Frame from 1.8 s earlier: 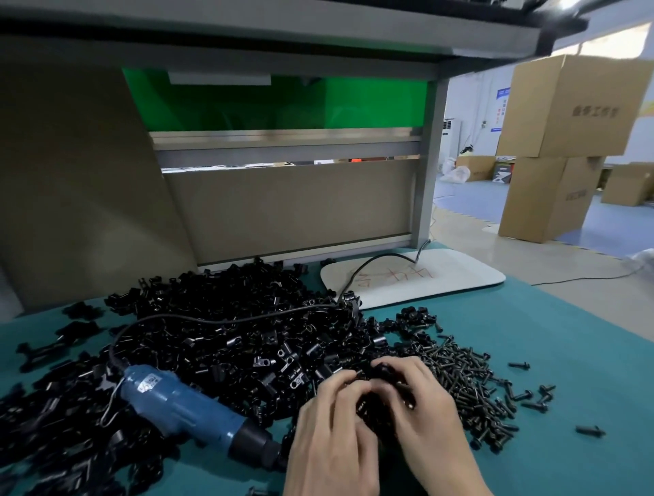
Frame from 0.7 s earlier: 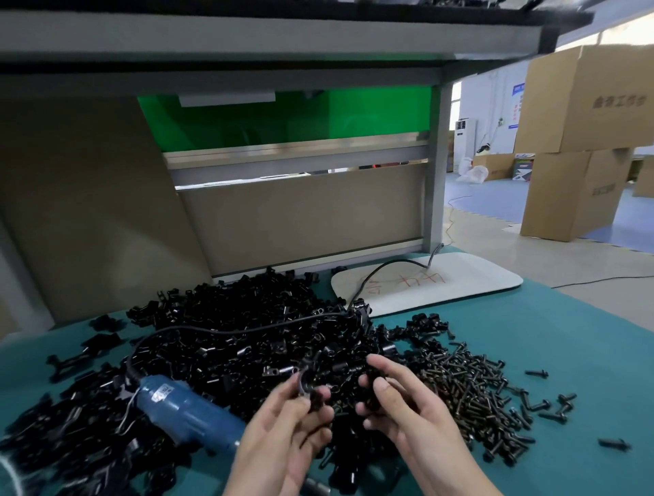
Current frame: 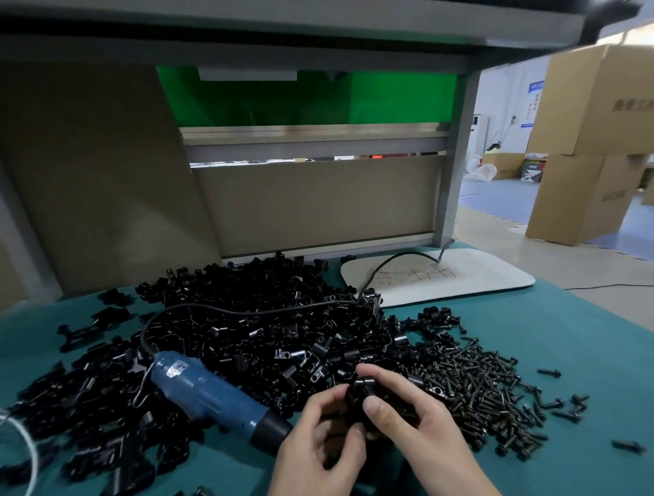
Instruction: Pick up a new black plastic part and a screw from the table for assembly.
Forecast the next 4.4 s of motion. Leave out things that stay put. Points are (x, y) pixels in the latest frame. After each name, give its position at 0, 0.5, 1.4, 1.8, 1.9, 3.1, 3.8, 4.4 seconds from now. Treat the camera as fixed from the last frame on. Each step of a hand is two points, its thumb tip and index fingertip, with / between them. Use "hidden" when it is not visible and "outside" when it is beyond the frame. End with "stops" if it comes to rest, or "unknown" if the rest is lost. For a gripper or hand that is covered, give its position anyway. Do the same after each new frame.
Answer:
black plastic clamp body: (368, 398) (378, 395) (526, 368) (522, 383) (523, 383) (399, 417) (375, 431) (373, 434)
curved black plastic clamp cap: (354, 401) (363, 397) (514, 357) (509, 374) (511, 374) (386, 414) (362, 428) (360, 432)
left hand: (365, 443)/(357, 394) (373, 432)/(361, 386) (388, 453)/(402, 418) (382, 442)/(404, 418) (391, 436)/(408, 419) (346, 406)/(348, 401) (347, 410)/(351, 408) (343, 405)/(352, 414)
right hand: (367, 402)/(358, 369) (366, 392)/(362, 365) (541, 355)/(517, 343) (530, 369)/(511, 360) (532, 370)/(515, 362) (398, 401)/(383, 378) (373, 414)/(360, 389) (373, 421)/(361, 392)

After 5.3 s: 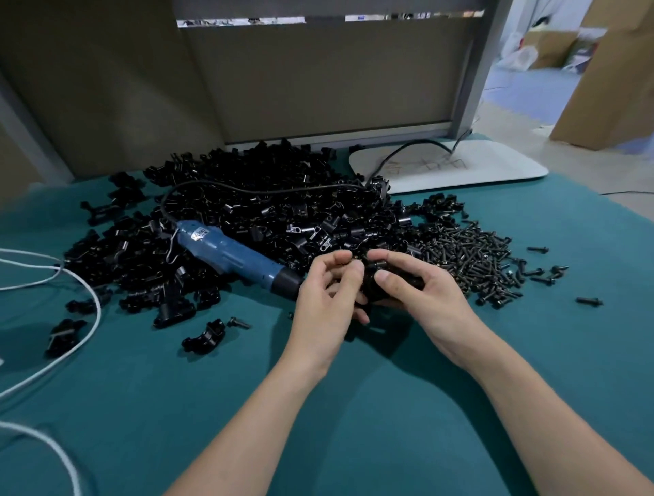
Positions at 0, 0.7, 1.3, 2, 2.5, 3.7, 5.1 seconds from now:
black plastic clamp body: (380, 281) (380, 283) (384, 288) (383, 285) (387, 291) (387, 287) (396, 267)
curved black plastic clamp cap: (370, 280) (368, 282) (375, 287) (373, 283) (376, 288) (375, 285) (387, 262)
dark metal screw: (361, 261) (362, 265) (371, 270) (369, 267) (372, 275) (372, 273) (380, 244)
left hand: (356, 264)/(357, 260) (353, 262)/(361, 277) (361, 275)/(363, 272) (362, 265)/(369, 268) (363, 281)/(363, 274) (362, 278)/(363, 280) (374, 275)/(367, 239)
right hand: (379, 269)/(367, 249) (376, 272)/(366, 250) (391, 271)/(369, 262) (381, 274)/(369, 254) (387, 280)/(369, 263) (380, 287)/(372, 258) (406, 250)/(387, 243)

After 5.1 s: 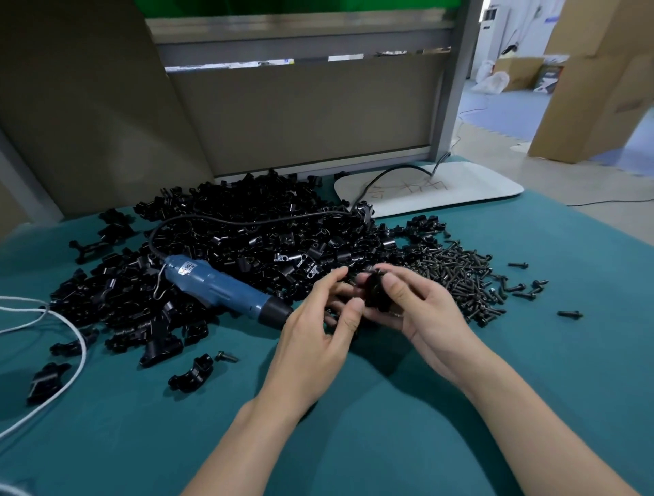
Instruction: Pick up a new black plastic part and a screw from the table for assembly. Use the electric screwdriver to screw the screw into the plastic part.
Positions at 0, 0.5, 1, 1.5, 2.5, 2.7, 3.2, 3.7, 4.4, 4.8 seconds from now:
blue electric screwdriver: (225, 291) (225, 291) (225, 291) (225, 291) (225, 291) (225, 291) (225, 291) (225, 291) (231, 291) (240, 226)
black plastic clamp body: (379, 291) (532, 270) (501, 263) (380, 295) (375, 300) (373, 300) (375, 299) (383, 310) (404, 287) (399, 288)
curved black plastic clamp cap: (371, 287) (531, 256) (497, 253) (371, 292) (367, 297) (365, 297) (368, 297) (373, 306) (395, 283) (391, 286)
dark metal screw: (363, 270) (545, 244) (512, 238) (372, 273) (364, 282) (363, 282) (365, 281) (367, 293) (395, 265) (391, 268)
dark metal screw: hidden hidden (437, 295) (361, 302) (360, 310) hidden hidden hidden (385, 289) (381, 292)
left hand: (357, 301)/(349, 266) (424, 307)/(418, 297) (440, 298)/(438, 297) (356, 306)/(362, 297) (358, 311)/(364, 304) (356, 301)/(355, 314) (361, 304)/(360, 304) (364, 324)/(365, 319) (246, 273)/(213, 298) (266, 226)/(251, 219)
right hand: (387, 275)/(369, 268) (555, 251)/(531, 243) (521, 244)/(491, 239) (383, 275)/(361, 275) (375, 282)/(357, 279) (375, 282)/(358, 278) (377, 280)/(361, 278) (377, 289)/(356, 295) (405, 265)/(382, 271) (395, 273)/(382, 269)

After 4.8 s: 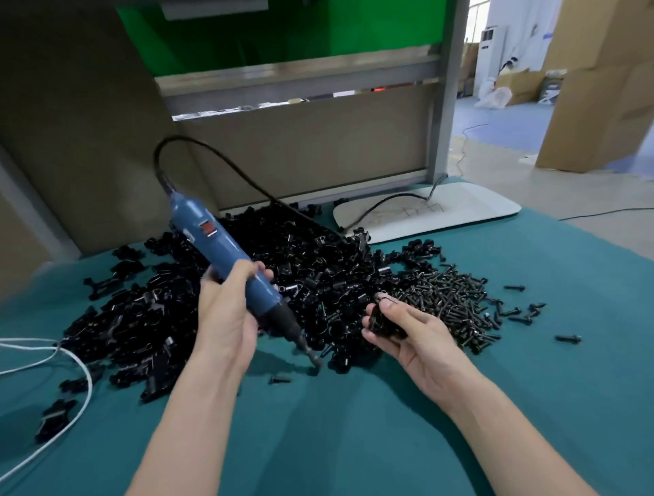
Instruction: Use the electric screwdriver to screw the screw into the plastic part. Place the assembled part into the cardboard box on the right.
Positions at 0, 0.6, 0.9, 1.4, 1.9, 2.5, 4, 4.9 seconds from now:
blue electric screwdriver: (233, 264) (236, 274) (244, 282) (246, 290) (247, 289) (248, 292) (245, 308) (245, 308)
black plastic clamp body: (386, 319) (378, 321) (381, 323) (383, 326) (384, 329) (386, 329) (386, 318) (395, 308)
curved black plastic clamp cap: (378, 317) (369, 320) (372, 323) (374, 326) (376, 328) (378, 329) (378, 316) (388, 304)
dark metal screw: (377, 299) (368, 304) (369, 305) (373, 306) (375, 309) (378, 309) (380, 296) (389, 286)
dark metal screw: (369, 323) (363, 329) (367, 328) (370, 330) (371, 332) (373, 332) (363, 317) (259, 324)
left hand: (257, 263)/(243, 257) (260, 251)/(256, 261) (266, 258)/(263, 270) (271, 267)/(269, 277) (273, 269)/(271, 278) (274, 271)/(272, 280) (351, 308)/(357, 315) (250, 323)/(263, 322)
right hand: (381, 304)/(369, 300) (369, 312)/(361, 303) (370, 311)/(365, 303) (375, 313)/(369, 305) (375, 314)/(369, 310) (376, 311)/(371, 310) (386, 299)/(376, 292) (399, 293)/(385, 286)

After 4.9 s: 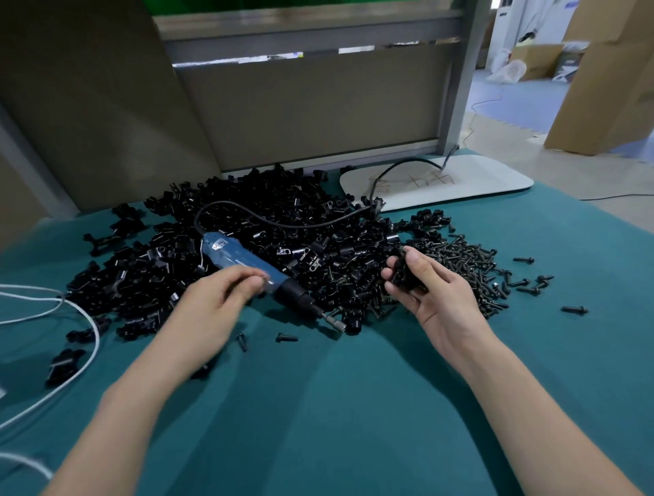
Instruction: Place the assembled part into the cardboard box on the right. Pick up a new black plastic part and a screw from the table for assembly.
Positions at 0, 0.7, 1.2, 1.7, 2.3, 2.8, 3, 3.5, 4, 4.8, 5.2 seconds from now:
black plastic clamp body: (407, 272) (513, 263) (511, 263) (396, 283) (395, 284) (397, 286) (396, 285) (396, 287) (394, 286) (387, 291) (384, 292)
curved black plastic clamp cap: (400, 268) (511, 252) (509, 252) (387, 280) (387, 280) (390, 281) (388, 281) (388, 283) (385, 285) (377, 286) (374, 288)
dark metal screw: (402, 250) (524, 239) (522, 238) (387, 262) (385, 263) (387, 264) (384, 265) (385, 266) (382, 268) (377, 277) (370, 278)
dark metal screw: (268, 281) (224, 326) stops
dark metal screw: hidden hidden (414, 313) (376, 278) (382, 286) (384, 287) (385, 287) (381, 291) hidden hidden hidden
left hand: (260, 280)/(272, 280) (398, 285)/(400, 280) (417, 308)/(418, 302) (375, 280)/(378, 267) (386, 285)/(383, 291) (384, 283)/(381, 293) (385, 282)/(377, 297) (383, 288)/(379, 297) (381, 298)/(379, 286) (366, 286)/(376, 282) (365, 274)/(369, 283)
right hand: (412, 256)/(397, 250) (532, 239)/(513, 237) (527, 239)/(511, 236) (398, 266)/(383, 260) (394, 266)/(383, 258) (394, 267)/(383, 258) (390, 269)/(380, 261) (391, 270)/(381, 262) (387, 272)/(379, 261) (372, 283)/(366, 266) (369, 288)/(364, 270)

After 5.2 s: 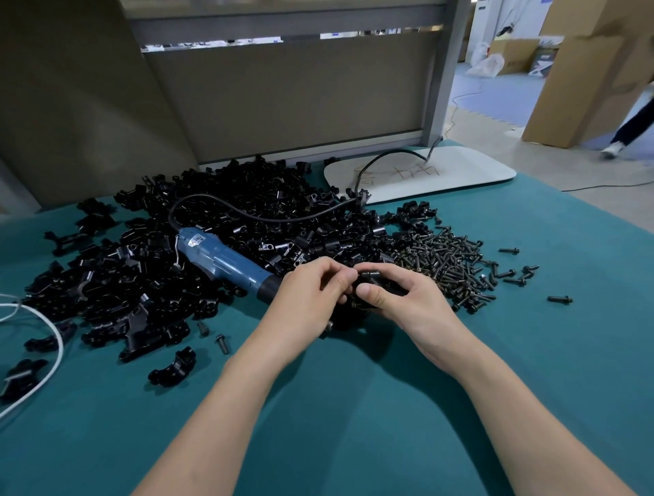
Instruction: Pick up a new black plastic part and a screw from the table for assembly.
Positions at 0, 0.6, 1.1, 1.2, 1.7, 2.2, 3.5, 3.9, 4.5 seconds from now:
blue electric screwdriver: (232, 264) (232, 264) (236, 265) (238, 261) (210, 214) (228, 230) (234, 239) (233, 234) (226, 237)
black plastic clamp body: (372, 287) (370, 287) (380, 276) (384, 275) (379, 274) (375, 278) (378, 284) (378, 282) (381, 275)
curved black plastic clamp cap: (362, 283) (360, 285) (371, 274) (375, 273) (370, 273) (366, 278) (368, 281) (368, 280) (371, 273)
dark metal screw: (358, 273) (356, 271) (371, 256) (374, 254) (366, 256) (364, 262) (365, 269) (369, 267) (368, 259)
dark metal screw: hidden hidden (364, 280) (368, 280) (362, 281) (357, 287) (359, 294) (359, 292) (363, 285)
left hand: (352, 269)/(357, 278) (348, 263)/(345, 263) (257, 253)/(219, 269) (260, 255)/(235, 266) (225, 180)/(223, 199) (249, 202)/(248, 217) (256, 215)/(253, 227) (258, 210)/(254, 223) (241, 226)/(213, 241)
right hand: (357, 284)/(351, 265) (366, 280)/(347, 273) (382, 259)/(365, 257) (385, 258)/(367, 257) (375, 261)/(365, 251) (367, 266)/(358, 257) (362, 273)/(354, 262) (365, 269)/(357, 261) (366, 260)/(364, 251)

